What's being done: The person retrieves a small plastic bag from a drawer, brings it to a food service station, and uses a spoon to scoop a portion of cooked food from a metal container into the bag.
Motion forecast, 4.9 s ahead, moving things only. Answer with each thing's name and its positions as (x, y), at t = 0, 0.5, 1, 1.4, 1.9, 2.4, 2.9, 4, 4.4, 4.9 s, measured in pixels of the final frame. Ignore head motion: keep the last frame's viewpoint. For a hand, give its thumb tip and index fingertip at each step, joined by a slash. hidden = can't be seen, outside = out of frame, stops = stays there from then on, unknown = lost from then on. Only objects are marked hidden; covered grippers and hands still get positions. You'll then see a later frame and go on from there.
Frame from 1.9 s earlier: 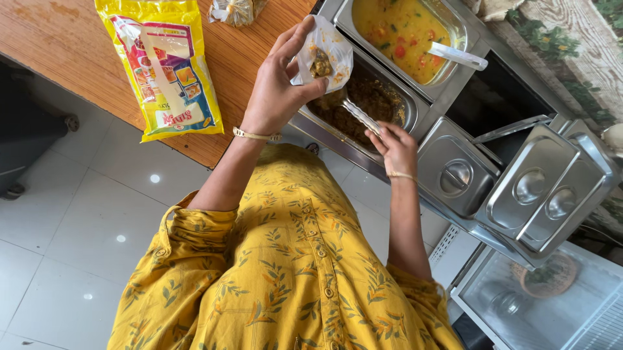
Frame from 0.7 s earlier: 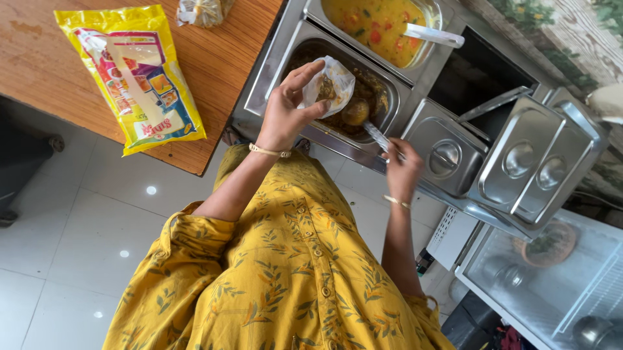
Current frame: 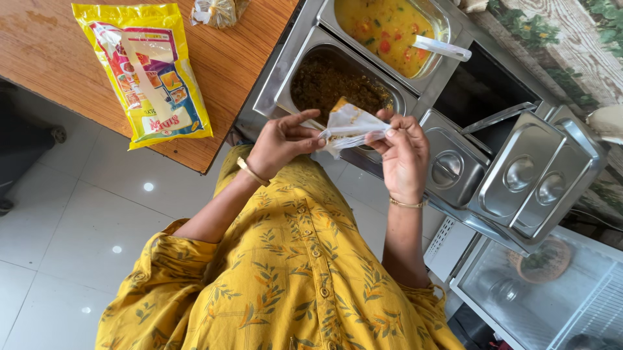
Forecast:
small clear plastic bag: (349, 127) (341, 132) (347, 143) (362, 135) (327, 117) (296, 101) (269, 124) (200, 20) stops
small clear plastic bag: hidden hidden hidden hidden hidden hidden hidden (131, 75) (136, 77) (160, 83)
left hand: (318, 139)/(318, 112) (332, 125)/(336, 109) (348, 166)/(355, 145) (340, 152)/(342, 152) (320, 98)/(301, 79) (292, 136)/(276, 115) (254, 126)/(223, 112) (147, 91)/(140, 87) (141, 94)/(139, 89) (106, 102)/(118, 81)
right hand: (392, 132)/(391, 130) (377, 136)/(381, 122) (363, 146)/(370, 133) (359, 155)/(367, 122) (340, 106)/(329, 99) (304, 119)/(303, 110) (265, 131)/(259, 119) (273, 93)/(270, 89) (279, 99)/(276, 95) (250, 105)/(250, 89)

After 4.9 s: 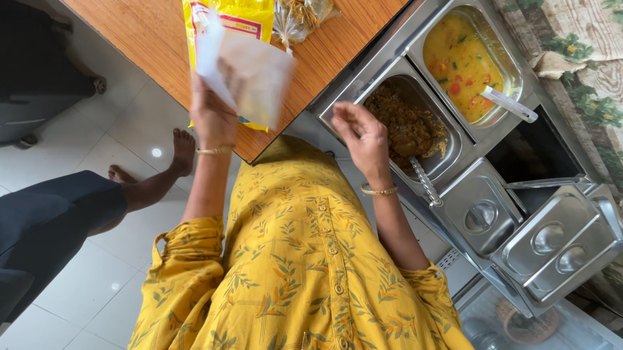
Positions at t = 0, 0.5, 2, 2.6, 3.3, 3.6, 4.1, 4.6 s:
metal serving spoon: (418, 169) (418, 169) (418, 169) (418, 169) (418, 169) (412, 165) (407, 145) (384, 129)
small clear plastic bag: (245, 73) (360, 143) (409, 151) (396, 160) (377, 132) (349, 97) (349, 92) (359, 90)
left hand: (195, 79)/(209, 62) (344, 125)/(351, 114) (377, 159)/(380, 149) (381, 173)/(388, 163) (366, 159)/(395, 151) (313, 107)/(339, 77) (338, 128)/(361, 106) (350, 119)/(374, 90)
right hand: (333, 117)/(335, 102) (380, 140)/(381, 131) (430, 176)/(440, 176) (410, 174)/(423, 175) (390, 180)/(394, 170) (418, 180)/(428, 177) (429, 165)/(432, 157) (413, 144)/(411, 140)

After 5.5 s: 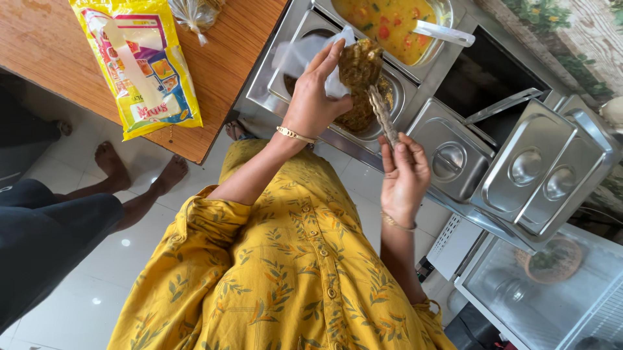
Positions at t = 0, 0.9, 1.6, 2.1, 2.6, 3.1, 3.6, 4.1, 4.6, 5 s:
metal serving spoon: (376, 99) (389, 118) (413, 99) (339, 92) (355, 104) (389, 98) (404, 116) (375, 134) stops
small clear plastic bag: (316, 60) (332, 71) (331, 71) (297, 46) (304, 39) (334, 71) (331, 79) (341, 89) (362, 103) (353, 116)
left hand: (344, 100)/(340, 37) (333, 96)/(330, 38) (332, 95)/(327, 31) (301, 76)/(279, 6) (313, 73)/outside (341, 97)/(336, 35) (334, 102)/(333, 48) (335, 110)/(344, 65) (336, 121)/(330, 117) (345, 120)/(352, 111)
right hand: (401, 147)/(403, 136) (418, 152)/(419, 145) (437, 154)/(442, 144) (345, 90)/(342, 86) (393, 128)/(388, 122) (422, 152)/(427, 141) (429, 155)/(431, 146) (353, 120)/(341, 108) (400, 99)/(404, 93) (373, 123)/(388, 95)

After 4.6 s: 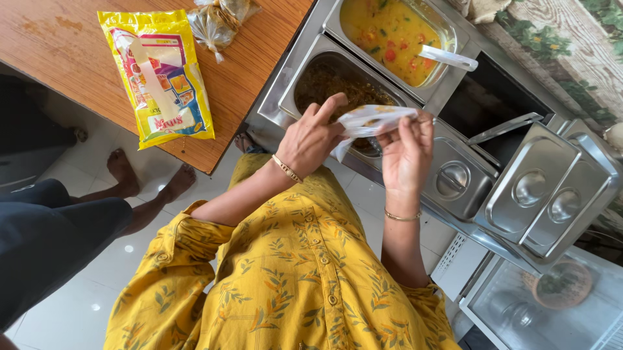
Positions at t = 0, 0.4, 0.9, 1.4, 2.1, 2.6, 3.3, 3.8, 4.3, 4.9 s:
small clear plastic bag: (368, 122) (358, 136) (366, 132) (382, 119) (372, 132) (319, 104) (322, 128) (285, 143) (221, 67) (218, 49)
left hand: (343, 138)/(337, 135) (352, 139)/(358, 130) (373, 157)/(376, 68) (373, 136)/(393, 69) (346, 142)/(379, 81) (330, 110)/(310, 79) (312, 133)/(312, 120) (266, 139)/(242, 90) (172, 94)/(160, 77) (169, 103)/(160, 81)
right hand: (404, 120)/(408, 115) (378, 142)/(393, 116) (369, 130)/(375, 123) (390, 129)/(397, 101) (400, 137)/(403, 128) (336, 129)/(337, 127) (322, 131)/(321, 121) (266, 142)/(267, 134) (208, 51)/(208, 44) (285, 95)/(284, 95)

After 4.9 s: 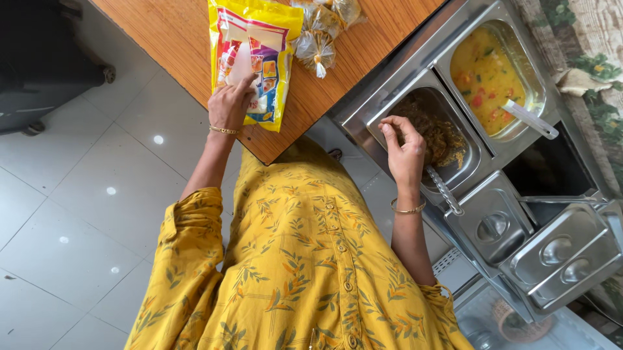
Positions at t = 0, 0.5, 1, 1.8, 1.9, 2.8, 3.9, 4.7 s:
small clear plastic bag: (240, 66) (240, 75) (380, 127) (424, 159) (426, 163) (433, 171) (438, 149) (370, 104)
left hand: (254, 93)/(253, 70) (231, 75)/(209, 60) (361, 165)/(365, 138) (404, 182)/(385, 173) (412, 179)/(384, 171) (407, 185)/(413, 178) (405, 187)/(431, 186) (352, 123)/(374, 93)
right hand: (385, 124)/(383, 122) (382, 136)/(381, 133) (379, 132)/(377, 123) (420, 170)/(453, 146) (430, 166)/(469, 147) (448, 173)/(455, 173) (463, 182)/(478, 180) (437, 192)/(443, 186)

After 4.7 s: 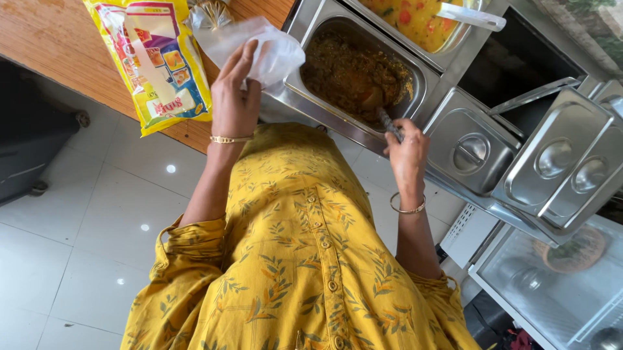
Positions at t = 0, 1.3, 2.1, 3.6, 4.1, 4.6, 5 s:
metal serving spoon: (384, 117) (391, 102) (404, 101) (405, 91) (377, 99) (369, 98) (429, 91)
small clear plastic bag: (255, 53) (316, 30) (342, 48) (354, 56) (340, 49) (330, 44) (344, 49)
left hand: (246, 82)/(251, 38) (321, 66)/(332, 20) (345, 72)/(327, 6) (360, 86)/(358, 12) (340, 79)/(326, 9) (334, 74)/(316, 1) (346, 78)/(337, 10)
right hand: (388, 132)/(393, 124) (431, 140)/(427, 132) (436, 127)/(433, 119) (436, 154)/(438, 146) (403, 115)/(401, 109) (415, 114)/(411, 109) (468, 147)/(469, 138)

